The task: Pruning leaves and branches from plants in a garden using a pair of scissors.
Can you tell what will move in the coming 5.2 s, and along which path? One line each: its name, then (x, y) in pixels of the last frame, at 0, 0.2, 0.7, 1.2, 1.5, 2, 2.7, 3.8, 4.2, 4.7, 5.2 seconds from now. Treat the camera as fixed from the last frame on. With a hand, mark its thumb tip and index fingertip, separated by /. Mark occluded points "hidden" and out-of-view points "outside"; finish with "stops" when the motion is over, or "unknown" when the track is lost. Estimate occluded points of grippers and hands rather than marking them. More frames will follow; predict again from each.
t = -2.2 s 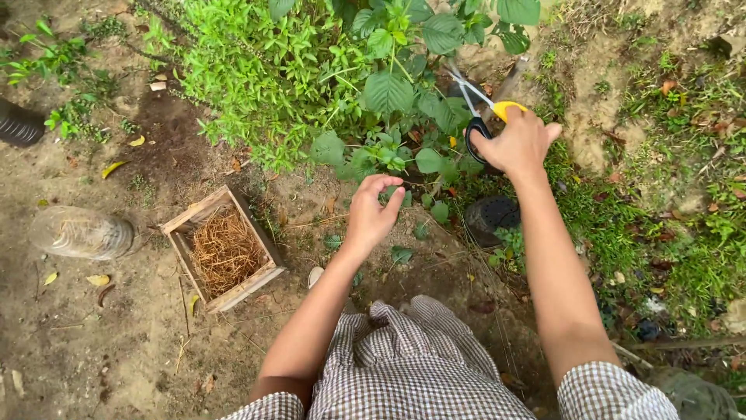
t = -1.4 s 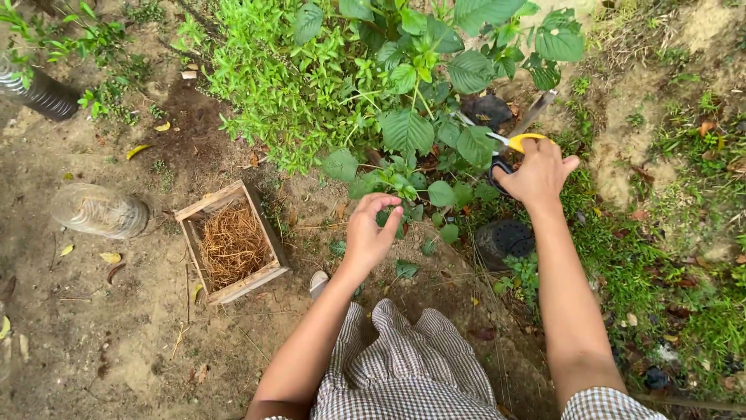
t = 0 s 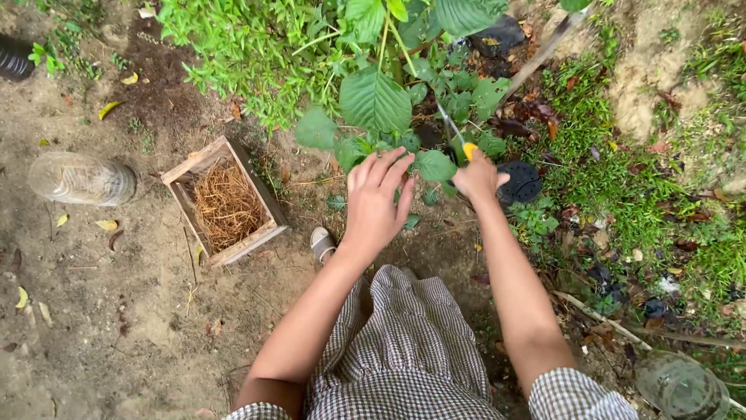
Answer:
scissors with yellow and black handles: (458, 140) (459, 131) (461, 119) (464, 146) (460, 155) (465, 150) (471, 131) (485, 142) (498, 104) (481, 119) (473, 125)
left hand: (411, 184)/(408, 157) (409, 187)/(406, 160) (413, 210)/(415, 197) (420, 213)/(425, 202) (425, 217)/(428, 205) (428, 216)/(432, 203) (424, 217)/(427, 208) (425, 213)/(428, 203) (423, 207)/(422, 198) (416, 122)/(412, 123) (419, 124)/(416, 123)
right hand: (442, 161)/(471, 153) (438, 139)/(473, 126) (454, 132)/(468, 139) (458, 156)/(460, 175) (443, 164)/(475, 172) (447, 168)/(483, 159) (460, 152)/(495, 140) (469, 158)/(497, 151) (491, 123)/(521, 104) (482, 140)/(500, 116) (474, 146)/(484, 120)

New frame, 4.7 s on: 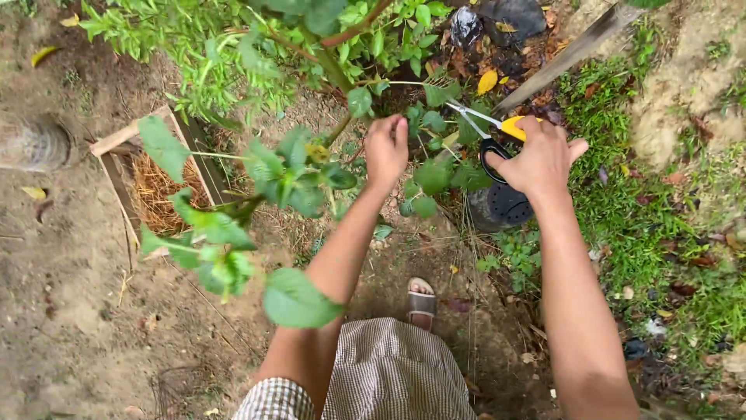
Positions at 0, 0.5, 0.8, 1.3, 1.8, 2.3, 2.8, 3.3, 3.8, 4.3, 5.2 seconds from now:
scissors with yellow and black handles: (491, 128) (479, 132) (467, 130) (455, 167) (482, 159) (481, 158) (467, 217) (489, 224) (474, 208) (478, 188) (459, 191)
left hand: (406, 120)/(401, 116) (412, 111)/(408, 109) (402, 114)/(405, 107) (404, 187)/(402, 178) (418, 187)/(408, 177) (434, 157)/(435, 158) (412, 223)/(402, 210) (396, 301)/(394, 286) (397, 310)/(395, 294) (397, 317)/(389, 306) (387, 328)/(389, 304)
right hand: (488, 159)/(517, 128) (476, 162)/(495, 124) (465, 151)/(478, 124) (448, 197)/(477, 172) (475, 188)/(504, 174) (485, 182)/(507, 167) (459, 224)/(463, 240) (485, 228)/(476, 245) (469, 212)/(461, 230) (470, 191)/(471, 207) (440, 211)/(495, 201)

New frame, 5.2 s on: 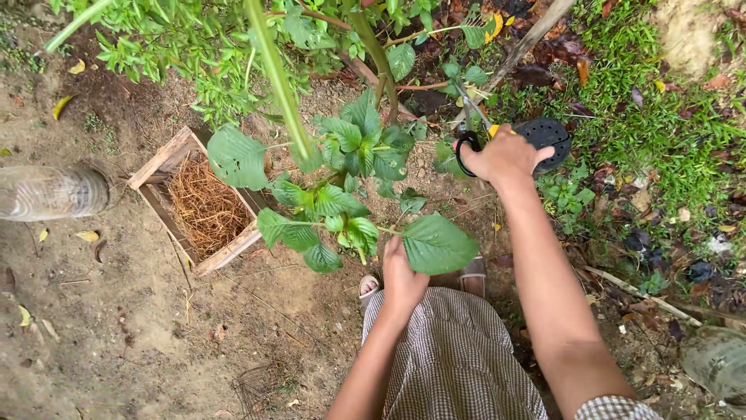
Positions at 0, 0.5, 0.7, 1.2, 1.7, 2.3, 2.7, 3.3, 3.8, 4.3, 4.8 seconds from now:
scissors with yellow and black handles: (476, 126) (456, 167) (448, 182) (435, 153) (418, 132) (441, 115) (461, 139) (460, 145) (438, 165) (468, 206) (457, 258)
left hand: (426, 260)/(425, 238) (415, 248)/(404, 254) (410, 247)/(405, 235) (373, 269)/(367, 257) (380, 252)/(376, 240) (380, 250)/(376, 238) (379, 249)/(375, 237) (382, 245)/(378, 231) (396, 240)/(393, 225) (381, 234)/(390, 223) (379, 249)/(394, 245)
right hand: (461, 147)/(510, 132) (461, 154)/(491, 132) (442, 195)/(469, 163) (436, 180)/(458, 139) (428, 138)/(430, 121) (446, 133)/(467, 110) (460, 157)/(491, 123) (457, 163)/(492, 131) (434, 175)/(439, 133) (455, 232)/(485, 204) (446, 287)/(489, 265)

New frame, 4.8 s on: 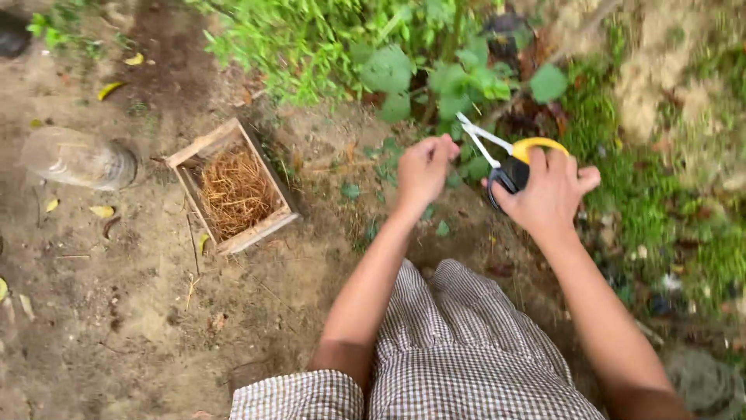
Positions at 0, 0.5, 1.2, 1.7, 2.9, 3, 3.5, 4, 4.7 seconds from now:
scissors with yellow and black handles: (501, 154) (427, 171) (273, 72) (347, 4) outside outside outside outside outside
left hand: (445, 132)/(450, 143) (352, 154)/(355, 158) (184, 110)/(191, 112) (206, 31)/(211, 32) outside outside outside outside outside
right hand: (490, 184)/(528, 155) (415, 178)/(419, 193) (264, 97)/(272, 110) (321, 29)/(372, 9) outside outside outside (360, 13)/outside (335, 2)/outside

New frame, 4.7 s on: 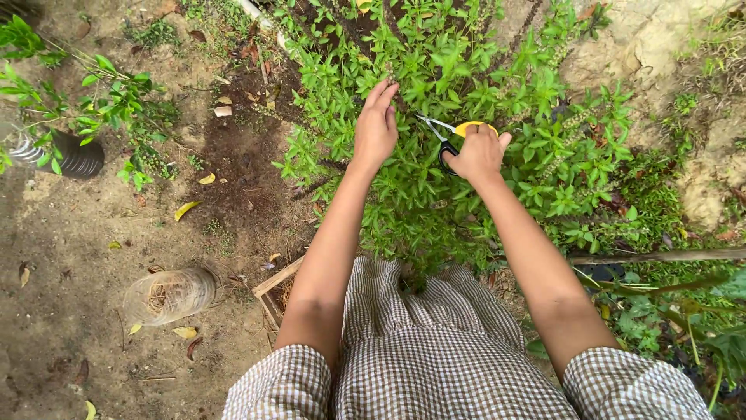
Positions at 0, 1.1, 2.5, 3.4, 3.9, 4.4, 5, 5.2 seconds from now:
scissors with yellow and black handles: (450, 136) (441, 139) (431, 129) (469, 139) (476, 165) (461, 152) (445, 124) (444, 126)
left hand: (389, 109)/(394, 84) (378, 100)/(374, 96) (370, 91)/(368, 92) (360, 107)/(354, 99) (435, 133)/(435, 123) (413, 107)/(410, 104) (405, 105)/(400, 107) (394, 104)/(390, 105)
right hand: (445, 156)/(471, 133) (438, 161)/(463, 138) (433, 146)/(449, 127) (466, 162)/(492, 137) (474, 186)/(502, 170) (460, 174)/(483, 149) (443, 149)/(462, 131) (450, 139)/(455, 127)

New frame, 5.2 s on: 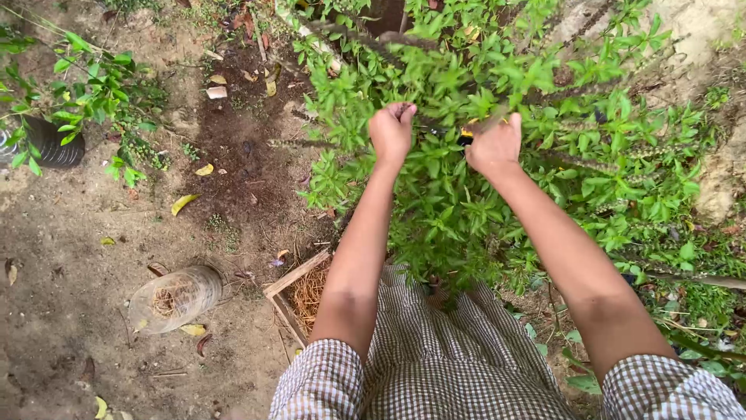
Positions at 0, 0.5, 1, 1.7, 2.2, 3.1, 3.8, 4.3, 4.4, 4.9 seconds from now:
scissors with yellow and black handles: (464, 132) (449, 155) (442, 164) (423, 233) (453, 220) (433, 197) (486, 212) (587, 241) (582, 244) (579, 214)
left hand: (412, 108)/(408, 107) (323, 70)/(305, 46) (347, 177)/(344, 157) (363, 223)/(360, 216) (353, 221)/(334, 192) (376, 184)/(372, 180) (347, 187)/(343, 183) (447, 206)/(433, 214) (466, 212)/(457, 211) (493, 244)/(494, 233)
right hand: (470, 147)/(476, 133) (451, 175)/(470, 152) (440, 193)/(463, 158) (432, 256)/(439, 221) (459, 242)/(477, 211) (441, 216)/(449, 192) (487, 231)/(510, 210) (566, 253)/(604, 253) (562, 259)/(598, 257) (562, 233)/(605, 225)

